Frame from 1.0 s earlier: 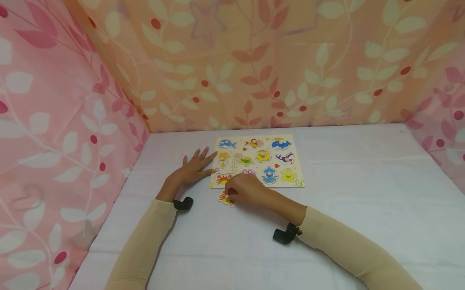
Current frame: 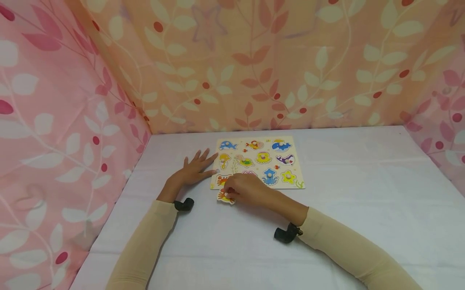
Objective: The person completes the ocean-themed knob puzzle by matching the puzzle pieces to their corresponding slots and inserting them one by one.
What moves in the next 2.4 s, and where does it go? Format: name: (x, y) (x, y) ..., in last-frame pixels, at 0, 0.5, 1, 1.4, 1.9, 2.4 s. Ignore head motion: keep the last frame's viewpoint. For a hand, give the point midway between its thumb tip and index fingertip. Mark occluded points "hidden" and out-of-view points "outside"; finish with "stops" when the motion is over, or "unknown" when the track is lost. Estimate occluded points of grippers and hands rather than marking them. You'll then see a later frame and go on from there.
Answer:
orange crab puzzle piece: (227, 196) (228, 190) (226, 183) (225, 180) stops
right hand: (224, 197) (227, 191) (225, 182) (223, 180) stops

